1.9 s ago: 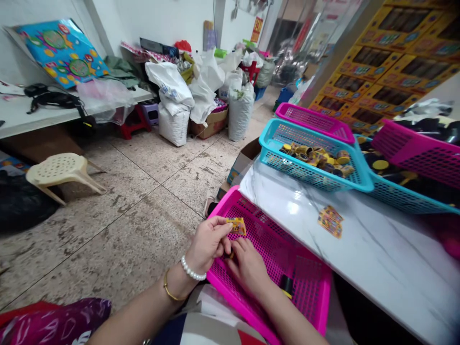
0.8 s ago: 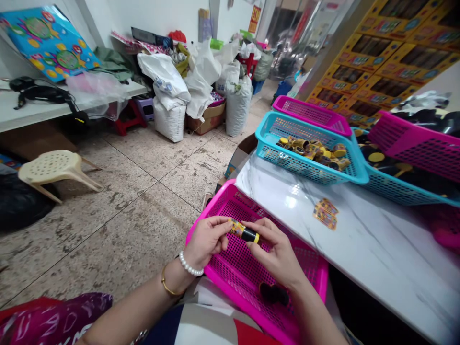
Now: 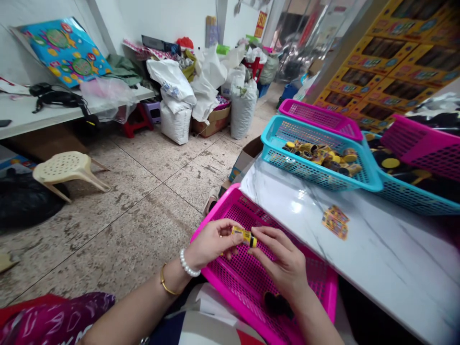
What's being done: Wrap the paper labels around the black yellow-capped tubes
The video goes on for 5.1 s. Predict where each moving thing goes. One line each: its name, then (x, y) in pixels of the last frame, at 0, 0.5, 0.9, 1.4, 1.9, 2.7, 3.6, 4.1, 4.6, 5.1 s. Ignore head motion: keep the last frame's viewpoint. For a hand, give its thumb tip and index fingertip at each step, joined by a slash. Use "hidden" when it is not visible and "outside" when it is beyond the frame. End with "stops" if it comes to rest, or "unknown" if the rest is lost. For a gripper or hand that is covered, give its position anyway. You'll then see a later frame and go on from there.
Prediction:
yellow printed paper label: hidden hidden hidden hidden hidden (333, 216) (247, 247) (298, 212) (245, 239) (251, 247)
yellow printed paper label: hidden hidden hidden hidden hidden hidden hidden hidden (265, 237) (323, 220)
left hand: (248, 238)/(247, 230) (249, 236)/(247, 229) (249, 235)/(246, 238) (246, 229)/(240, 242) (249, 232)/(245, 245) (258, 281)/(261, 273) (252, 247)/(250, 252) (243, 229)/(238, 231) (241, 229)/(237, 240) (245, 238)/(245, 249)
right hand: (251, 246)/(250, 229) (253, 240)/(253, 231) (258, 248)/(259, 242) (250, 248)/(250, 243) (250, 250)/(249, 245) (341, 223)/(337, 219) (253, 248)/(252, 240) (300, 217)/(302, 225) (271, 231)/(272, 240) (266, 243)/(265, 228)

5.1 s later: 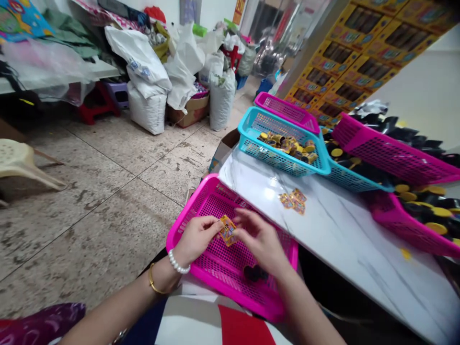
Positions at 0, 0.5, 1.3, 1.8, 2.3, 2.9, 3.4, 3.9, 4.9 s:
yellow printed paper label: (228, 230) (225, 230) (232, 223) (221, 224) (215, 218) (218, 222) (218, 223) (223, 221) (289, 215)
black tube with yellow cap: hidden hidden hidden hidden hidden (235, 224) (229, 226) (234, 226) (293, 222)
yellow printed paper label: (286, 200) (273, 197) stops
left hand: (222, 223)/(222, 233) (223, 224)/(220, 234) (219, 219)/(219, 222) (218, 219)/(218, 220) (218, 216)/(210, 219) (217, 217)/(217, 219) (216, 217)/(216, 220) (221, 217)/(218, 215) (311, 224)/(295, 213)
right hand: (241, 225)/(241, 212) (267, 203)/(269, 196) (236, 220)/(233, 230) (227, 228)/(219, 230) (194, 248)/(197, 239) (240, 226)/(234, 211) (231, 226)/(227, 219) (232, 230)/(233, 220) (294, 235)/(309, 222)

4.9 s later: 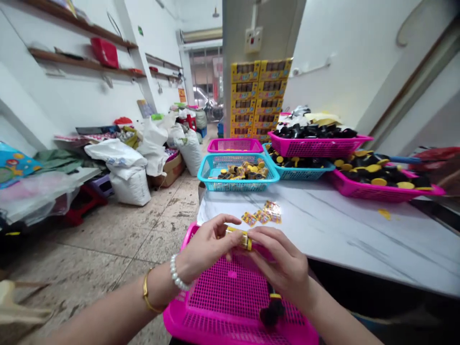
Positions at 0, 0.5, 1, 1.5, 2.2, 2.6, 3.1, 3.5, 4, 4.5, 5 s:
yellow printed paper label: (238, 237) (249, 221) (250, 221) (236, 231) (249, 171) hidden hidden hidden hidden hidden hidden
black tube with yellow cap: (243, 241) (252, 223) (252, 223) (237, 231) (250, 173) hidden hidden hidden hidden hidden hidden
yellow printed paper label: (249, 218) (249, 218) (249, 218) (249, 218) (249, 218) (247, 221) (246, 220) (245, 219) (247, 220) (222, 255) (216, 260)
left hand: (248, 237)/(246, 231) (250, 213)/(246, 215) (247, 209)/(248, 221) (230, 211)/(235, 229) (224, 230)/(231, 233) (221, 265)/(226, 268) (219, 264)/(222, 267) (218, 263)/(221, 269) (221, 257)/(223, 263) (212, 251)/(213, 254) (213, 262)/(216, 261)
right hand: (251, 251)/(247, 237) (251, 227)/(252, 218) (254, 226)/(254, 218) (237, 226)/(235, 221) (248, 185)/(247, 173) (253, 224)/(249, 221) (262, 301)/(247, 289) (250, 216)/(249, 217) (249, 214)/(249, 216) (224, 249)/(226, 257) (222, 254)/(226, 259)

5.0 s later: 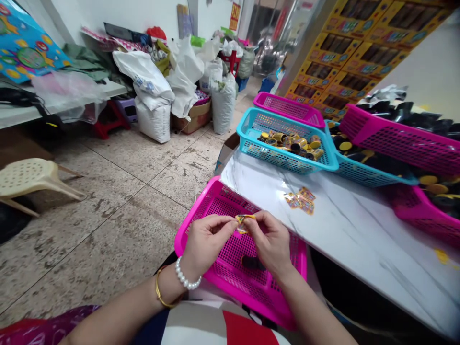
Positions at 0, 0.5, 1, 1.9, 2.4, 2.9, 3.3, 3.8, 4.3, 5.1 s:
yellow printed paper label: (244, 223) (238, 231) (236, 228) (232, 232) (225, 227) (232, 226) (234, 227) (232, 233) (234, 238) (242, 237)
black tube with yellow cap: hidden hidden hidden (248, 265) (247, 255) (246, 230) (248, 229) (238, 235) (238, 241) (244, 241)
left hand: (237, 223)/(239, 222) (234, 223)/(234, 228) (231, 224)/(232, 226) (231, 227)/(230, 230) (226, 223)/(226, 225) (230, 222)/(231, 224) (229, 222)/(229, 224) (241, 235)/(239, 228) (241, 233)/(240, 231) (242, 226)/(242, 240)
right hand: (246, 218)/(246, 224) (241, 230)/(237, 232) (239, 226)/(237, 231) (247, 266)/(249, 261) (250, 261)/(238, 241) (247, 235)/(251, 226) (246, 234)/(253, 227) (246, 243)/(243, 226) (242, 244)/(241, 231) (242, 250)/(241, 230)

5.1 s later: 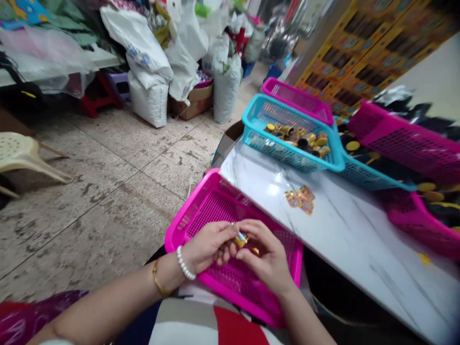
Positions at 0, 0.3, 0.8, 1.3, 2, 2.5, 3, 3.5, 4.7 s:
yellow printed paper label: (241, 239) (292, 164) hidden hidden hidden hidden hidden hidden hidden
black tube with yellow cap: (241, 241) (292, 164) hidden hidden hidden hidden hidden hidden hidden
yellow printed paper label: hidden hidden (294, 200) (296, 194) (292, 196) (237, 229) (233, 226) (234, 233) (234, 232)
left hand: (240, 225)/(239, 238) (238, 228)/(240, 236) (235, 231)/(233, 239) (250, 235)/(245, 242) (240, 225)/(237, 233) (238, 230)/(236, 229) (230, 227)/(229, 227) (231, 229)/(223, 229) (229, 225)/(229, 227)
right hand: (238, 250)/(239, 230) (299, 168)/(295, 160) (273, 250)/(271, 249) (293, 199)/(289, 200) (289, 192)/(291, 195) (245, 227)/(244, 230) (245, 226)/(240, 218) (240, 229)/(238, 241) (242, 233)/(238, 241)

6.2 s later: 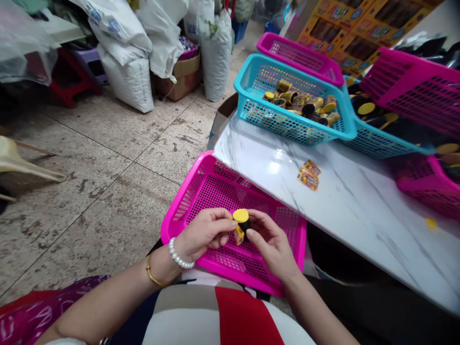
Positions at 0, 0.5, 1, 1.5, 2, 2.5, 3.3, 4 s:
yellow printed paper label: (238, 234) (235, 239) (232, 226) (228, 221) (222, 221) (225, 218) (224, 218) (220, 219)
black tube with yellow cap: (242, 220) (245, 235) (245, 229) (294, 173) (278, 169) (276, 169) (279, 175) (278, 173)
left hand: (240, 220)/(234, 225) (242, 226)/(237, 226) (230, 212)/(223, 218) (225, 208)/(219, 216) (220, 206)/(215, 215) (220, 207)/(218, 213) (221, 207)/(216, 213) (216, 206)/(213, 212)
right hand: (248, 231)/(246, 213) (245, 239)/(240, 221) (242, 229)/(246, 228) (274, 179)/(283, 164) (285, 156)/(280, 145) (265, 178)/(282, 150) (277, 169)/(271, 170) (283, 163)/(276, 163)

